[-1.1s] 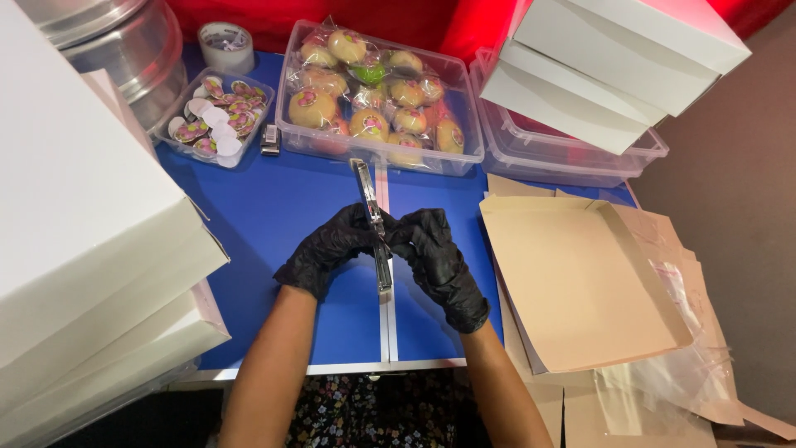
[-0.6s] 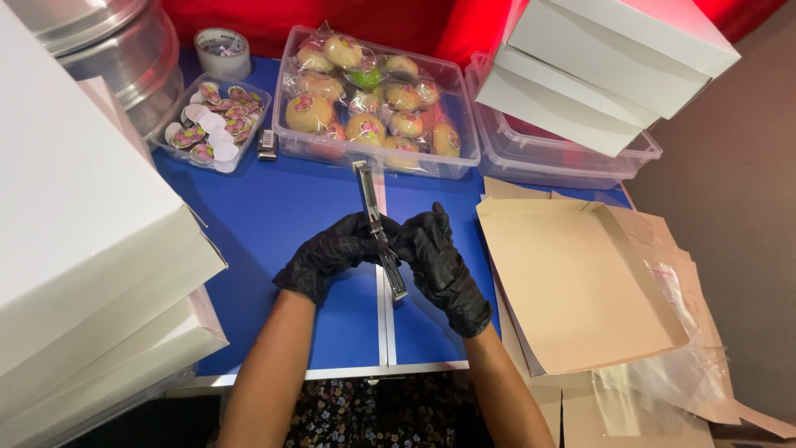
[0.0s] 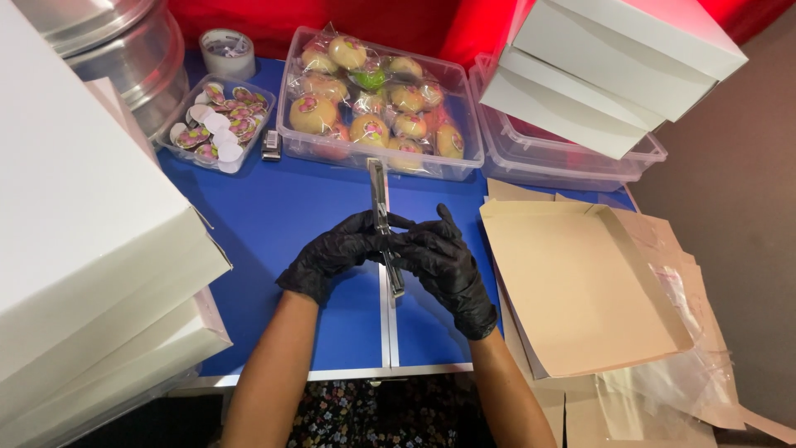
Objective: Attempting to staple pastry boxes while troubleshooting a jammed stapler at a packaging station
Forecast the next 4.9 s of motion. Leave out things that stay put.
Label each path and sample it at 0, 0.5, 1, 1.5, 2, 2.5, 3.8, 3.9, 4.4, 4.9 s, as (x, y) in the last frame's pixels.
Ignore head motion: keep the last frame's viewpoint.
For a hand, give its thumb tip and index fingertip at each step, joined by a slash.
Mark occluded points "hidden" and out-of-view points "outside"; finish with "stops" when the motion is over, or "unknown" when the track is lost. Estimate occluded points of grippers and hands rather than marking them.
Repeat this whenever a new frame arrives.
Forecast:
metal stapler with pink top: (384, 230) (396, 244) (407, 228) (411, 235) (385, 235) (388, 254) (436, 230) (431, 228) (452, 232) (450, 231)
left hand: (396, 239)/(410, 219) (404, 241)/(416, 229) (412, 210)/(422, 211) (415, 237)/(423, 227) (374, 206)/(382, 192) (391, 220)/(395, 194) (435, 271)/(425, 234) (422, 263)/(410, 219) (353, 216)/(337, 192) (334, 208)/(336, 197)
right hand: (402, 253)/(395, 240) (395, 253)/(403, 231) (401, 262)/(407, 252) (462, 192)/(465, 166) (401, 229)/(408, 213) (372, 280)/(386, 231) (427, 279)/(422, 214) (419, 254)/(419, 219) (449, 241)/(441, 219) (449, 231)/(440, 216)

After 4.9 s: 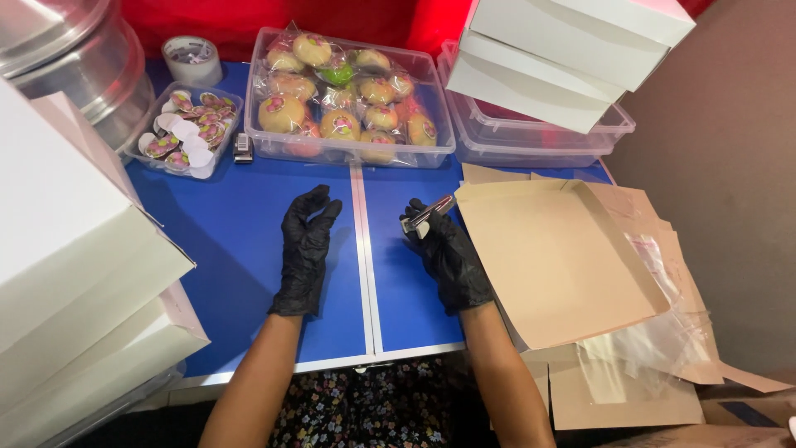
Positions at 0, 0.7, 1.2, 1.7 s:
metal stapler with pink top: (428, 217) (553, 217) (610, 210) (401, 212)
shallow brown cardboard box tray: (561, 261) (574, 255) (425, 278) (391, 287)
left hand: (310, 203)/(313, 193) (478, 214)/(449, 191) (340, 211)/(334, 163) (314, 195)/(317, 190)
right hand: (426, 217)/(417, 203) (547, 213)/(549, 196) (601, 209)/(605, 187) (399, 211)/(389, 198)

